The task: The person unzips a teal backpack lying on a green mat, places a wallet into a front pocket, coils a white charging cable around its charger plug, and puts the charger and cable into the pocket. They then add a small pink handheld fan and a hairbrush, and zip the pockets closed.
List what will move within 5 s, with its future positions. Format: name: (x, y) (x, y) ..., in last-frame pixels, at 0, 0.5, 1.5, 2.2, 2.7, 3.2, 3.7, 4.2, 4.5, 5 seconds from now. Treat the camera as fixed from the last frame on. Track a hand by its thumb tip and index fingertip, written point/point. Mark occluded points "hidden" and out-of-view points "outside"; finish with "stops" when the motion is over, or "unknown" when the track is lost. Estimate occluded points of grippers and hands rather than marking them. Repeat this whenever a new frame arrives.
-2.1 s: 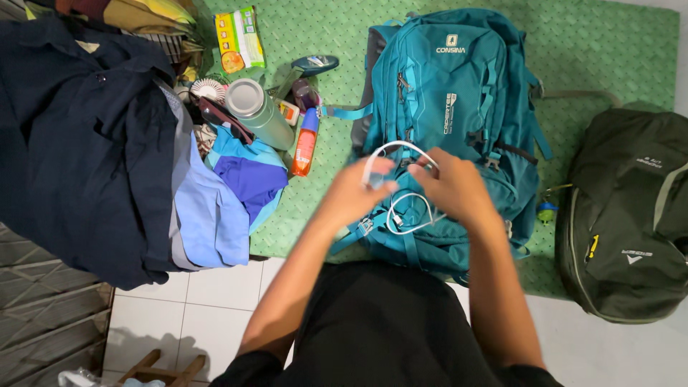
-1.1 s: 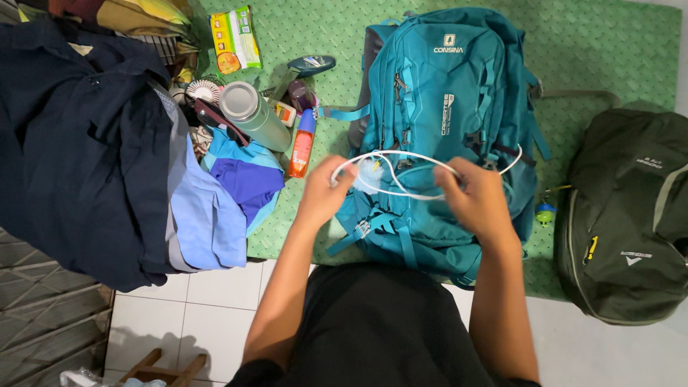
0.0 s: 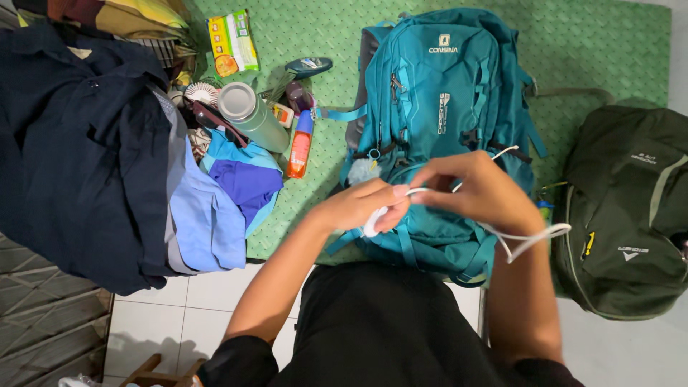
white charger with cable: (392, 210) (330, 175) (392, 167) (353, 196) (340, 195) (327, 182) (372, 207) (377, 186) (383, 212) (361, 179)
left hand: (401, 188)/(379, 222) (287, 113)/(284, 147) (393, 180)/(388, 188) (340, 182)/(325, 214) (309, 153)/(303, 182) (275, 156)/(277, 178) (352, 148)/(364, 178) (372, 144)/(380, 168) (389, 165)/(381, 202) (336, 115)/(354, 142)
right hand: (419, 200)/(417, 188) (412, 168)/(407, 188) (397, 187)/(396, 179) (383, 207)/(390, 185) (425, 173)/(405, 172) (454, 151)/(443, 147) (372, 183)/(365, 176) (409, 243)/(401, 237) (414, 156)/(410, 155) (373, 226)/(370, 226)

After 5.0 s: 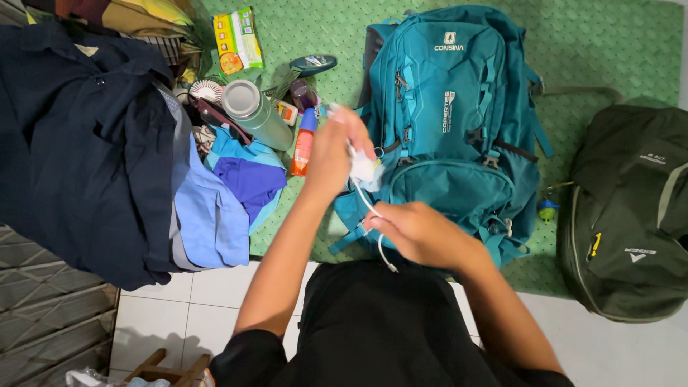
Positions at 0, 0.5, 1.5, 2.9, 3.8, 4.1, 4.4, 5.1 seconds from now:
white charger with cable: (363, 177) (378, 198) (400, 175) (395, 180) (392, 187) (386, 192) (387, 192) (389, 207)
left hand: (339, 112)/(357, 140) (365, 160)/(360, 194) (381, 145)/(388, 168) (389, 154)/(392, 153) (352, 175)/(355, 164) (373, 178)/(391, 178) (381, 183)/(395, 193) (395, 212)/(395, 198)
right hand: (375, 225)/(372, 224) (429, 150)/(420, 151) (424, 136)/(414, 150) (403, 165)/(405, 163) (413, 166)/(406, 173) (397, 170)/(392, 163) (401, 167)/(400, 142) (394, 193)/(393, 190)

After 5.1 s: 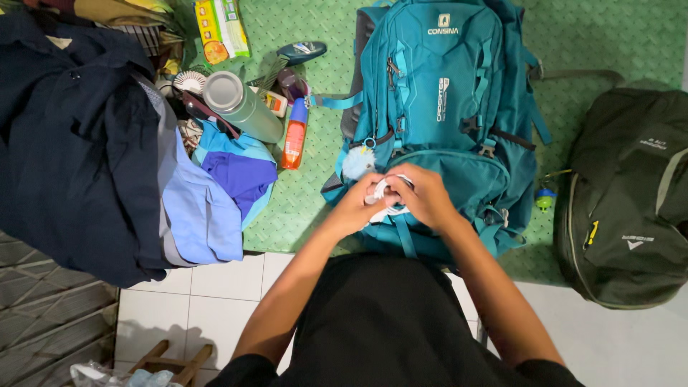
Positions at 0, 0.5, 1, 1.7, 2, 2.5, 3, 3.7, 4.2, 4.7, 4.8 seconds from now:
white charger with cable: (386, 196) (413, 151) (448, 192) (458, 186) (455, 182) stops
teal backpack: (443, 126) (443, 126) (452, 123) (449, 125) (442, 124) (438, 126) (430, 133) (420, 127) (427, 122) stops
left hand: (393, 200)/(392, 186) (408, 143)/(419, 129) (447, 183)/(449, 180) (458, 172)/(461, 154) (425, 177)/(443, 164) (411, 157)/(415, 153) (415, 149)/(416, 143) (470, 205)/(479, 200) (478, 216)/(483, 207) (469, 178)/(448, 140) (466, 181)/(452, 151)
right hand: (391, 180)/(390, 177) (429, 187)/(446, 171) (440, 256)/(442, 239) (438, 255)/(439, 238) (464, 246)/(461, 227) (465, 213)/(460, 202) (518, 163)/(509, 159) (482, 213)/(487, 217) (484, 205)/(485, 215) (492, 203)/(498, 202) (496, 190)/(513, 172)

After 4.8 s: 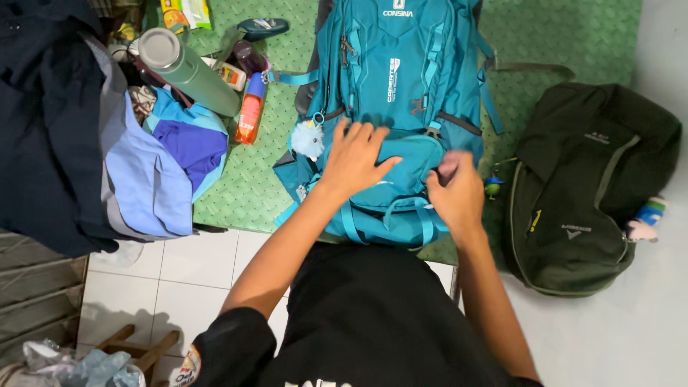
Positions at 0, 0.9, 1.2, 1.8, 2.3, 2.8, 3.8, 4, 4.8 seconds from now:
teal backpack: (391, 110) (397, 108) (409, 113) (406, 105) stops
pink and white handheld fan: (126, 44) (126, 44) (126, 44) (126, 44) (131, 66) (127, 64) (98, 47) (182, 83) (280, 138)
black wired earphones: hidden hidden hidden hidden hidden (142, 97) (112, 81) (169, 103) (248, 145)
left hand: (399, 160)/(386, 129) (362, 224)/(357, 217) (323, 193)/(321, 186) (95, 95)/(88, 86) (99, 92)/(94, 82) (104, 96)/(103, 88) (50, 72)/(35, 58) (122, 99)/(105, 90) (235, 141)/(228, 137)
right hand: (430, 172)/(448, 155) (381, 197)/(395, 202) (316, 162)/(331, 168) (119, 114)/(121, 110) (130, 59)/(145, 47) (103, 66)/(125, 51) (38, 51)/(70, 25) (137, 75)/(163, 58) (256, 111)/(274, 105)

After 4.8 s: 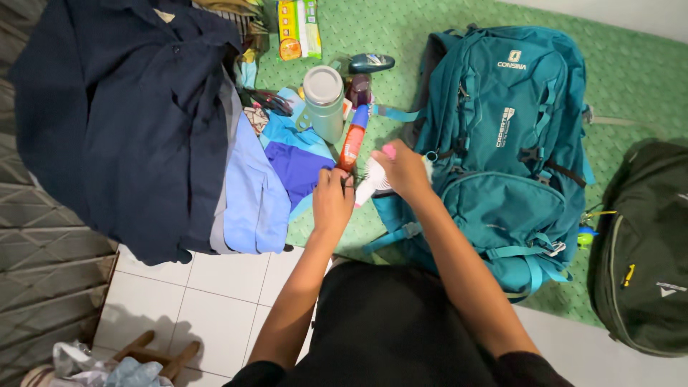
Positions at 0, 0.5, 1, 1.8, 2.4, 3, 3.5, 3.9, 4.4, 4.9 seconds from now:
white charger with cable: hidden hidden (524, 205) (534, 205) (536, 207) stops
teal backpack: (498, 156) (486, 151) (506, 155) (495, 152) (497, 156) (502, 154) (502, 154) (502, 154) (502, 154) (513, 153)
pink and white handheld fan: (375, 177) (371, 171) (371, 171) (371, 171) (371, 171) (371, 171) (376, 164) (473, 178) (483, 186) (469, 201)
left hand: (350, 181)/(344, 177) (372, 189)/(356, 157) (484, 239)/(468, 241) (455, 215)/(487, 181) (461, 216)/(489, 184) (427, 191)/(427, 177) (385, 184)/(375, 158) (497, 200)/(491, 167) (497, 211)/(491, 170) (473, 230)/(488, 217)
right hand: (374, 155)/(388, 151) (467, 166)/(477, 158) (519, 217)/(515, 211) (534, 214)/(534, 201) (523, 221)/(514, 208) (486, 215)/(484, 208) (451, 209)/(447, 203) (515, 200)/(511, 180) (512, 188)/(518, 160) (502, 198)/(508, 193)

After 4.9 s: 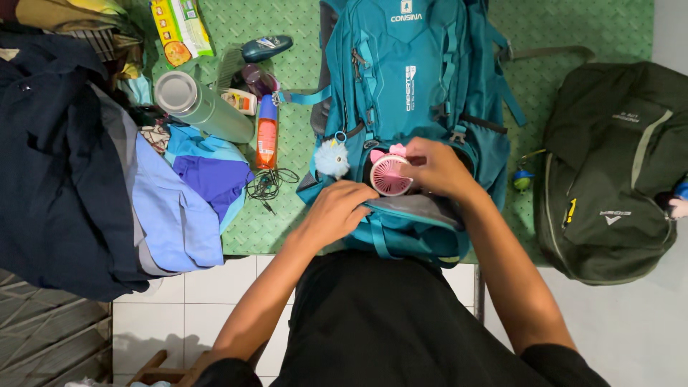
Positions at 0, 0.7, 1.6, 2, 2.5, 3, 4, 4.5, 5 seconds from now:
pink and white handheld fan: (391, 174) (392, 179) (385, 166) (386, 166) (384, 176) (382, 179) (186, 174) (180, 162) (180, 162)
black wired earphones: (268, 184) (268, 184) (268, 184) (268, 184) (268, 184) (268, 184) (277, 192) (299, 190) (342, 159)
left hand: (365, 211)/(373, 195) (373, 167)/(368, 147) (405, 196)/(407, 164) (400, 193)/(405, 158) (367, 175)/(372, 149) (375, 172)/(372, 144) (173, 177)/(137, 166) (248, 190)/(245, 184) (243, 136)/(254, 149)
right hand: (398, 169)/(407, 160) (399, 170)/(401, 162) (419, 191)/(412, 164) (421, 191)/(413, 163) (422, 181)/(425, 161) (395, 179)/(397, 156) (246, 207)/(239, 179) (258, 175)/(261, 176) (342, 130)/(349, 136)

